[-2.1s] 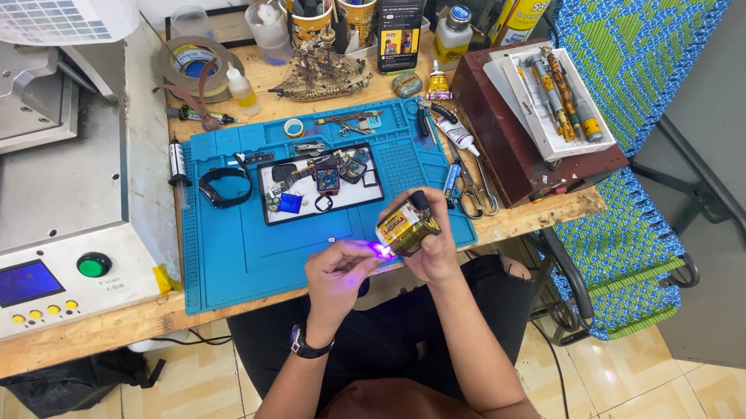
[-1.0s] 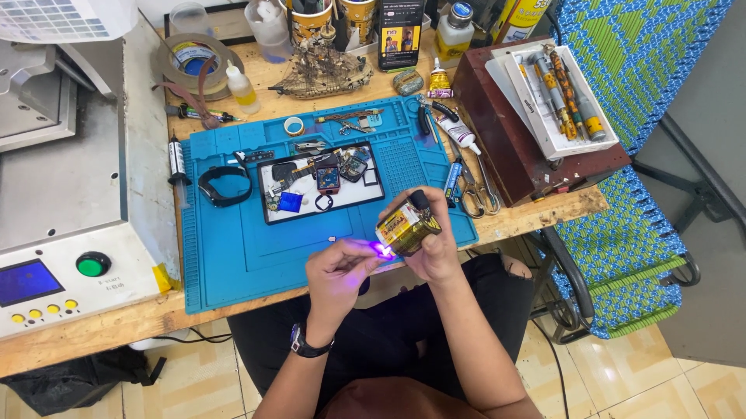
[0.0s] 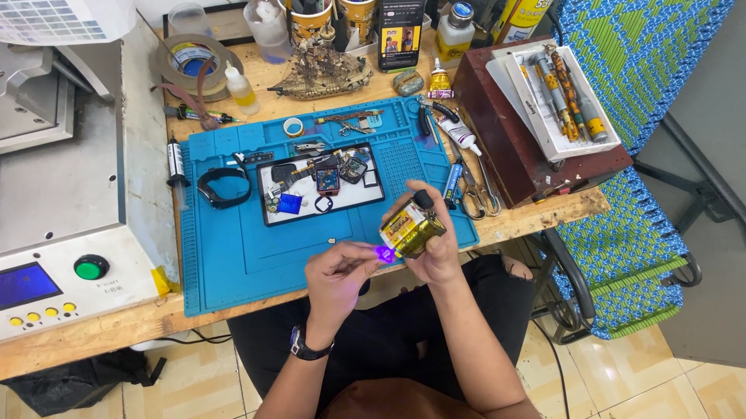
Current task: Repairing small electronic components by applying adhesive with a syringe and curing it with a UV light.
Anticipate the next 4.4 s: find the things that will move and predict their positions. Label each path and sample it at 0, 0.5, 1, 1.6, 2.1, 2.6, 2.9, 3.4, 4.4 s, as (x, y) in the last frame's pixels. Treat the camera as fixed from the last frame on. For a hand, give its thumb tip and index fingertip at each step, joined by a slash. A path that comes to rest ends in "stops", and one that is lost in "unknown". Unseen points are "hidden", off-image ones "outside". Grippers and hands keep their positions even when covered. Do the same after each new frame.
yellow and black UV lamp: (411, 226) (424, 196) (403, 168) stops
tiny gold electronic component: (387, 254) (381, 254) (375, 270) (381, 283) (382, 302) (373, 311) (366, 317) (370, 320) (360, 325)
black adhesive syringe with blue label: (452, 180) (452, 180) (452, 180) (452, 180) (452, 180) (452, 180) (452, 180) (448, 188) (535, 236)
left hand: (385, 259)/(377, 253) (386, 258)/(379, 254) (381, 272)/(371, 271) (382, 291)/(374, 286) (381, 312)/(368, 287) (372, 318)/(371, 301) (372, 327)/(362, 311) (374, 332)/(366, 316) (370, 336)/(353, 317)
right hand: (432, 245)/(414, 186) (427, 201)/(447, 150) (391, 189)/(406, 140) (386, 286)/(393, 261) (386, 296)/(390, 260) (389, 298)/(387, 264) (499, 187)/(478, 168) (469, 197)/(437, 184) (505, 222)/(527, 229)

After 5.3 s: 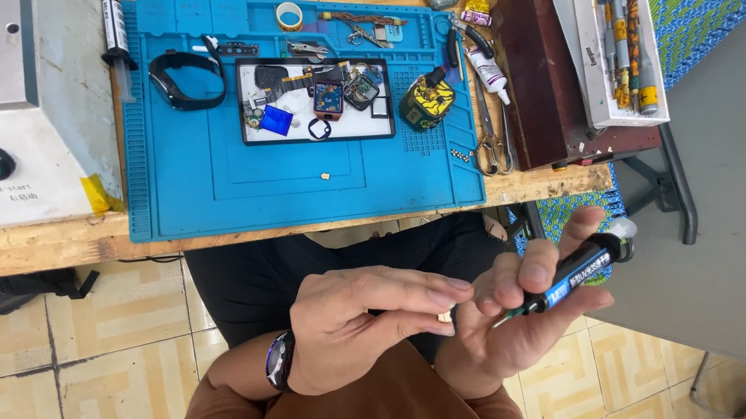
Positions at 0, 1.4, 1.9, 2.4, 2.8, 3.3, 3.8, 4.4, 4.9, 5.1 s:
tiny gold electronic component: (444, 317) (453, 328) (456, 327) (456, 325) (456, 323) (456, 322) (458, 321) stops
black adhesive syringe with blue label: (574, 275) (589, 299) (591, 299) (586, 297) (585, 294) (586, 291) (587, 288) stops
left hand: (451, 332)/(444, 306) (457, 341)/(453, 312) (456, 340)/(454, 312) (460, 339)/(454, 310) (460, 337)/(455, 308) stops
right hand: (606, 299)/(590, 215) (615, 325)/(584, 281) (613, 324)/(583, 283) (612, 322)/(582, 282) (611, 320)/(581, 279) (611, 316)/(578, 279) (612, 312)/(578, 275) stops

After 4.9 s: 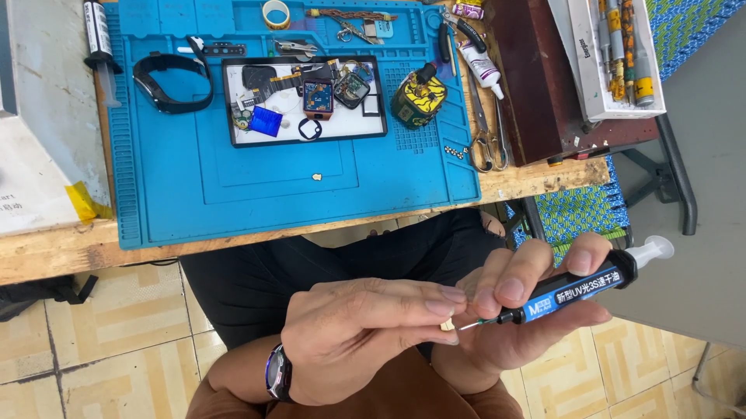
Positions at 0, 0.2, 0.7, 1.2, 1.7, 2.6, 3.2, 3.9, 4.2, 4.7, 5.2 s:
black adhesive syringe with blue label: (576, 290) (575, 290) (574, 290) (573, 289) (573, 289) (570, 286) (568, 284) (566, 283) stops
right hand: (601, 309)/(568, 275) (603, 311)/(569, 273) (601, 309)/(566, 271) (597, 307)/(565, 270) (596, 309)/(565, 273) (592, 304)/(563, 268) (590, 302)/(562, 267) (587, 299)/(559, 265) stops

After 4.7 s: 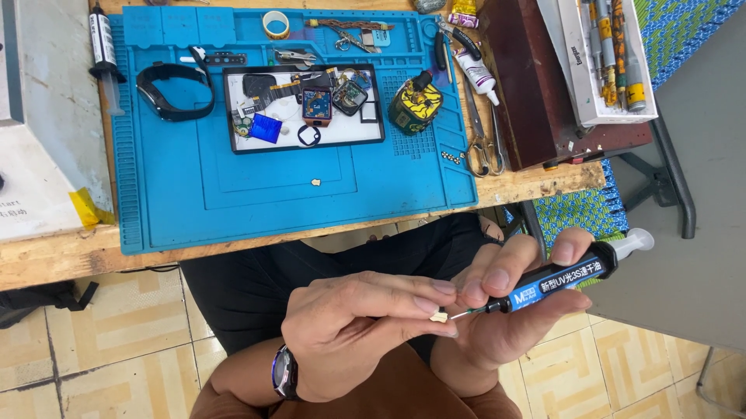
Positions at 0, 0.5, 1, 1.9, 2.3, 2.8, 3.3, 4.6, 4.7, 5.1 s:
tiny gold electronic component: (438, 317) (436, 316) (436, 313) (434, 309) (434, 309) (435, 309) (442, 310) (432, 293) stops
black adhesive syringe with blue label: (559, 282) (557, 281) (556, 278) (552, 276) (552, 275) (554, 275) (554, 264) (557, 252) (558, 250) (552, 242)
left hand: (452, 338)/(429, 311) (447, 336)/(426, 311) (449, 338)/(426, 308) (447, 333)/(426, 304) (444, 334)/(425, 305) (449, 333)/(426, 304) (448, 335)/(436, 309) (443, 311)/(424, 288) (444, 313)/(423, 287) (453, 316)/(429, 291)
right hand: (583, 298)/(553, 265) (578, 299)/(548, 266) (579, 297)/(549, 264) (574, 294)/(545, 259) (572, 290)/(546, 259) (577, 292)/(547, 260) (579, 278)/(549, 243) (576, 267)/(552, 236) (578, 265)/(554, 230) (543, 257)/(552, 214)

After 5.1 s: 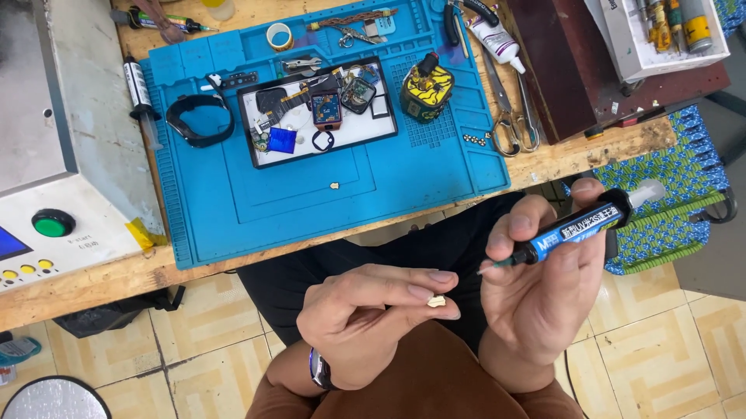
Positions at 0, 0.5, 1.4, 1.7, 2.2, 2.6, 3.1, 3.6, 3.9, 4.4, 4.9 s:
tiny gold electronic component: (436, 301) (439, 314) stops
black adhesive syringe with blue label: (578, 229) (585, 252) (583, 270) (583, 270) (588, 266) (586, 266) (587, 268) stops
left hand: (456, 320)/(427, 297) (455, 328)/(434, 310) (448, 341)/(433, 315) (451, 342)/(433, 317) (450, 341)/(430, 319) (456, 343)/(430, 316) (454, 344)/(426, 319) stops
right hand: (565, 248)/(579, 196) (582, 287)/(700, 203) (679, 239)/(529, 273) (680, 250)/(540, 267) (613, 279)/(704, 223) (606, 272)/(702, 220) (613, 270)/(707, 229) (612, 278)/(705, 222) (630, 277)/(655, 231) (659, 262)/(571, 242) (633, 275)/(711, 232)

